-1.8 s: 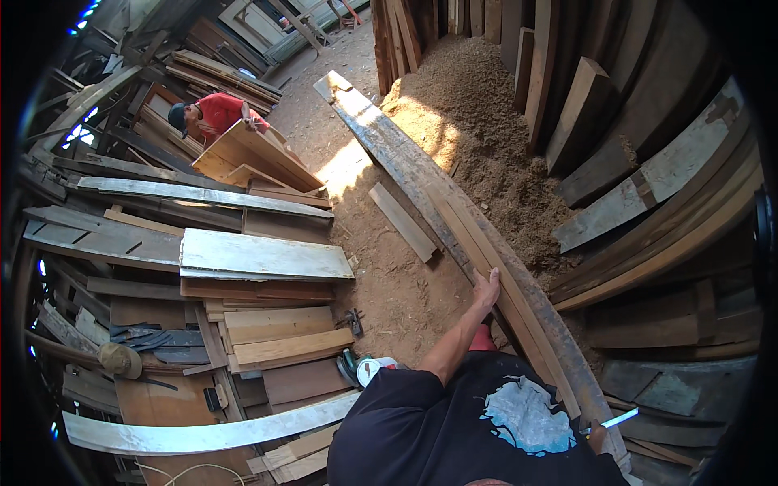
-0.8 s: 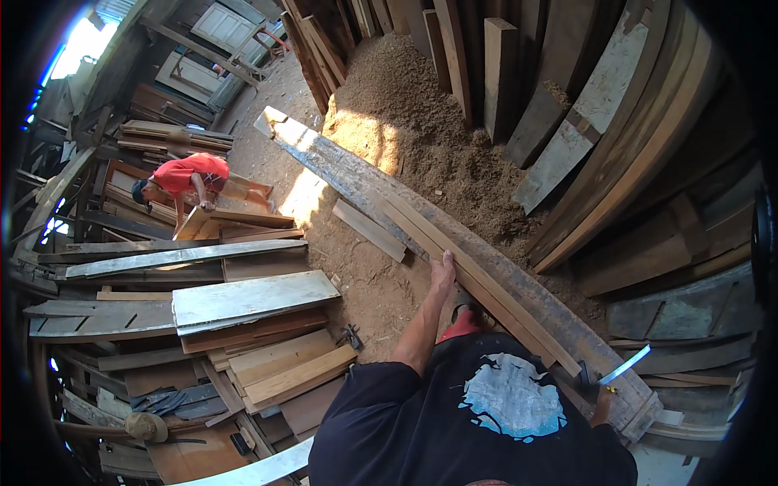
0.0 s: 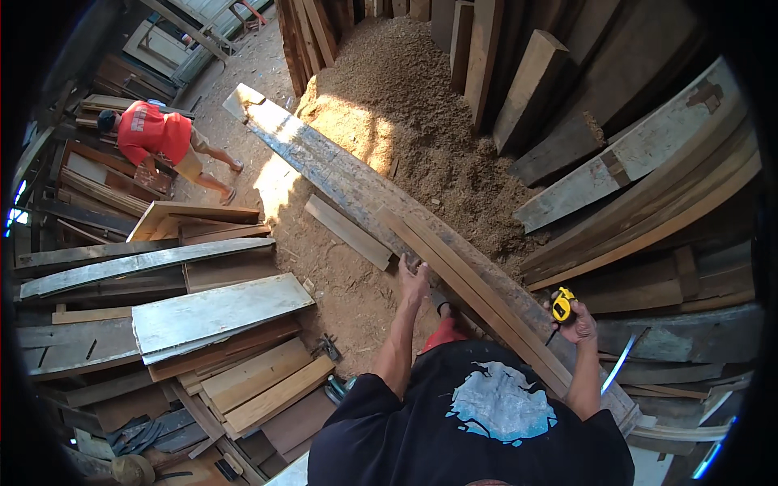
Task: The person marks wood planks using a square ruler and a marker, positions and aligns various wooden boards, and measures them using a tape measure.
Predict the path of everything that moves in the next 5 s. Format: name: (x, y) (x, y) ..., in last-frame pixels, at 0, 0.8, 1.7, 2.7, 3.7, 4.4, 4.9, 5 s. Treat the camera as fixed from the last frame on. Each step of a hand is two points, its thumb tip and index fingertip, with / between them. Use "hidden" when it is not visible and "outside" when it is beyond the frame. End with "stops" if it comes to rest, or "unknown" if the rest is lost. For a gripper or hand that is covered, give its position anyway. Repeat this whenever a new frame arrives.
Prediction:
yellow and black tape measure: (562, 307) (440, 210) (441, 200) (505, 332) (525, 412) (522, 407) stops
light brown wooden plank: (492, 298) (492, 298) (492, 298) (492, 298) (505, 320) (514, 322) stops
black marker pen: (551, 335) (471, 185) (474, 177) hidden hidden hidden hidden hidden
left hand: (425, 262)/(402, 254) (406, 240)/(406, 240) (400, 232)/(397, 234) (493, 333)/(497, 328) (509, 348)/(533, 356) stops
right hand: (576, 303)/(556, 295) (438, 225)/(435, 204) (443, 211)/(435, 188) (497, 340)/(509, 329) (527, 407)/(529, 407) (524, 402)/(526, 403) stops

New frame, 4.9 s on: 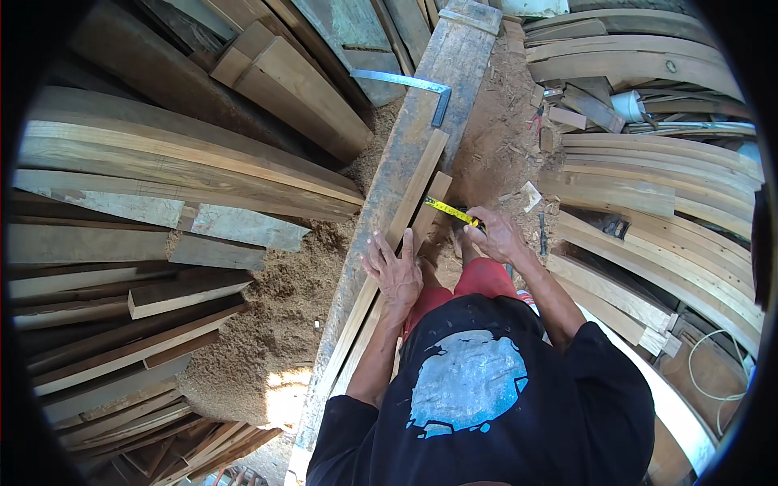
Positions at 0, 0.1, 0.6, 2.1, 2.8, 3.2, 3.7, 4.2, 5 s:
yellow and black tape measure: (477, 224) (477, 224) (479, 230) (482, 233) (422, 189) (313, 297) (294, 379) (301, 403) (300, 399)
light brown wooden plank: (384, 292) (384, 291) (394, 278) hidden (400, 296) (400, 295) (394, 295) (371, 327) (369, 336)
light brown wooden plank: (388, 247) (388, 246) (390, 233) hidden (383, 285) (365, 310) stops
left hand: (412, 263)/(408, 231) (415, 261)/(405, 230) (425, 249)/(417, 212) unknown
right hand: (468, 229)/(471, 216) (468, 229)/(471, 215) (471, 236)/(473, 222) (473, 238)/(475, 224) (423, 196)/(418, 182) (322, 309)/(312, 295) (301, 385)/(295, 380) (306, 404)/(303, 405) (304, 399)/(301, 401)

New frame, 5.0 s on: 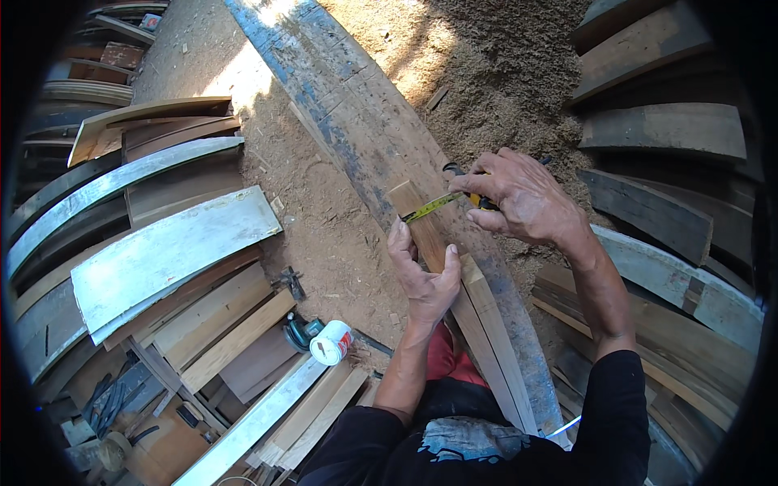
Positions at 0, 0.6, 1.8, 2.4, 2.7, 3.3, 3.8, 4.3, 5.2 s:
yellow and black tape measure: (479, 200) (561, 311) (543, 434) stops
light brown wooden plank: (459, 301) (473, 329) (488, 377) (478, 379) (462, 367) (457, 358) (467, 371) (453, 428) (468, 432)
light brown wooden plank: (498, 340) (498, 340) (500, 367) (499, 360) stops
left hand: (448, 247)/(401, 224) (457, 255)/(422, 222) (483, 373)/(505, 383) (463, 379)/(484, 380) (452, 378)/(463, 355) (417, 281)/(414, 264) (421, 313)/(421, 294) (431, 341)/(435, 348) (448, 336)/(446, 346)
right hand: (479, 218)/(466, 184) (548, 312)/(564, 290) (547, 425)/(538, 432) (499, 417)/(489, 413) (491, 416)/(485, 412) (495, 416)/(486, 412) (493, 430)/(488, 426) (483, 455)/(502, 448) (490, 460)/(513, 457)

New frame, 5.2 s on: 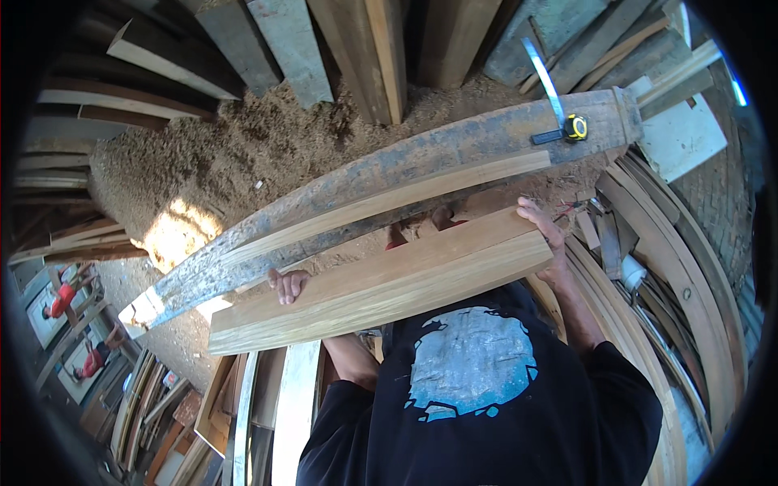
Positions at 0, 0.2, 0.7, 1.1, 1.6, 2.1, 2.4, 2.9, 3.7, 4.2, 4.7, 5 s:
light brown wooden plank: (389, 284) (388, 284) (378, 286) (374, 251) (382, 239) (369, 239) (367, 233) (362, 225) (376, 215) (394, 170) (387, 164) (380, 162)
light brown wooden plank: (387, 199) (387, 199) (387, 199) (387, 199) (387, 199) (387, 199) (387, 199) (387, 199) (391, 179) (423, 136) (413, 133) (405, 131)
black marker pen: hidden hidden hidden (534, 256) (527, 207) hidden hidden hidden hidden (513, 180) hidden hidden
left hand: (268, 283)/(273, 286) (271, 283)/(274, 286) (279, 298)/(281, 282) (295, 285)/(295, 273) (305, 267)/(306, 260) (311, 260)/(311, 256) (321, 252)/(318, 249) (317, 237)/(319, 237) (356, 230)/(357, 185) (340, 191)/(351, 147) (344, 181)/(354, 143) (345, 187)/(356, 146)
right hand: (513, 248)/(522, 212) (510, 244)/(519, 208) (505, 238)/(506, 208) (505, 233)/(502, 221) (509, 207)/(508, 210) (517, 194)/(514, 195) (525, 179)/(524, 184) (535, 163)/(525, 174) (520, 163)/(501, 170) (504, 166)/(500, 161) (483, 152)/(497, 158) (481, 154)/(483, 163)

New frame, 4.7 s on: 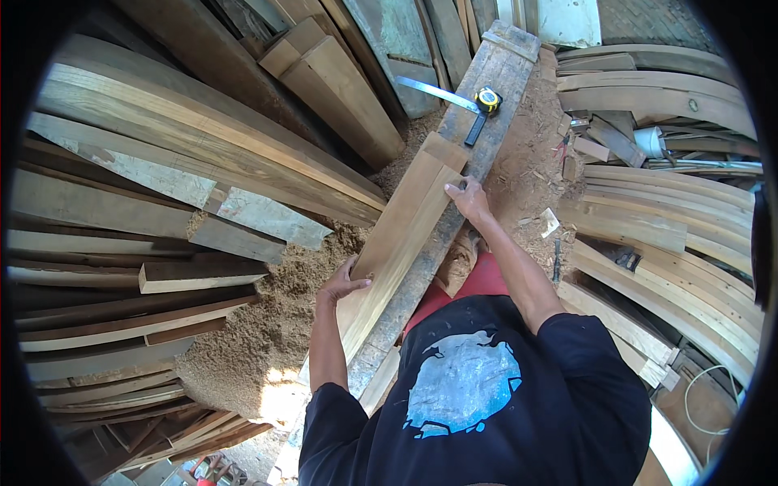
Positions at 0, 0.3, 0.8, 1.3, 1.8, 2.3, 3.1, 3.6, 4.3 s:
light brown wooden plank: (391, 253) (386, 255) (395, 257) (403, 265) (412, 276) (395, 298) (396, 293) (399, 285) (406, 273)
light brown wooden plank: (394, 215) (388, 219) (396, 222) (394, 247) (411, 253) (398, 271) (396, 272) (403, 260) (406, 245)
black marker pen: hidden hidden hidden (480, 194) (485, 171) (508, 185) (511, 180) (514, 195) (518, 217)
left hand: (371, 286)/(361, 254) (375, 290)/(363, 256) (380, 291)/(363, 257) (397, 300)/(366, 272) (411, 303)/(386, 277) (403, 299)/(388, 285) (417, 285)/(416, 256) (413, 285)/(419, 256) (432, 261)/(431, 224)
right hand: (445, 187)/(461, 179) (447, 189)/(456, 192) (436, 189)/(459, 190) (460, 194)/(468, 203) (465, 169)/(468, 176) (464, 156)/(473, 162) (464, 151)/(481, 150) (468, 157)/(479, 161) (496, 186)/(497, 192)

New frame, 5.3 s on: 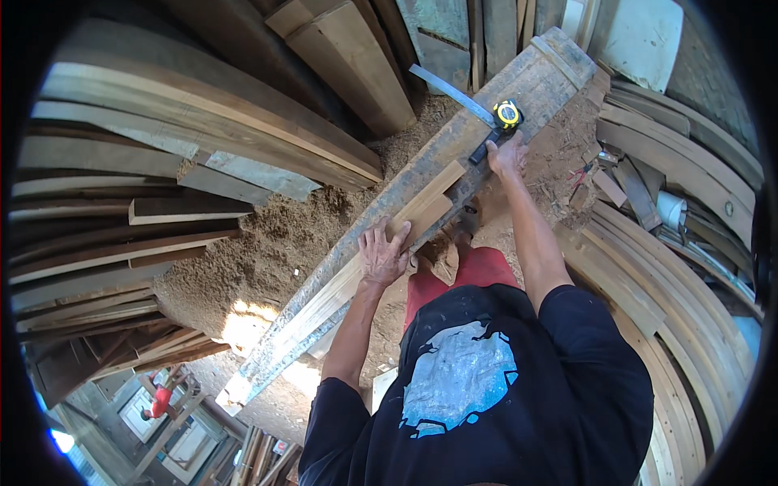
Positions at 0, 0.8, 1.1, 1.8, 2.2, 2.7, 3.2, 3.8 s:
yellow and black tape measure: (507, 115) (507, 115) (507, 115) (507, 115) (507, 115) (507, 115) (513, 107) (424, 133)
light brown wooden plank: (368, 267) (383, 261) (386, 257) (388, 256) (386, 258) (385, 212) (387, 259) (382, 254)
light brown wooden plank: (376, 243) (377, 247) (380, 247) (383, 242) (379, 246) (380, 201) (384, 243) (373, 244)
black marker pen: hidden hidden hidden hidden (524, 192) hidden hidden (468, 145)
left hand: (405, 251)/(408, 223) (316, 303)/(324, 301) (320, 302)/(334, 300) (322, 299)/(335, 296) (342, 279)/(350, 277) (340, 276)/(344, 273) (350, 274)/(352, 268) (396, 268)/(400, 264)
right hand: (489, 144)/(524, 132) (454, 186)/(458, 184) (458, 182)/(470, 176) (455, 184)/(470, 178) (485, 153)/(495, 159) (490, 128)/(517, 118) (510, 106)/(526, 77) (443, 91)/(432, 102)

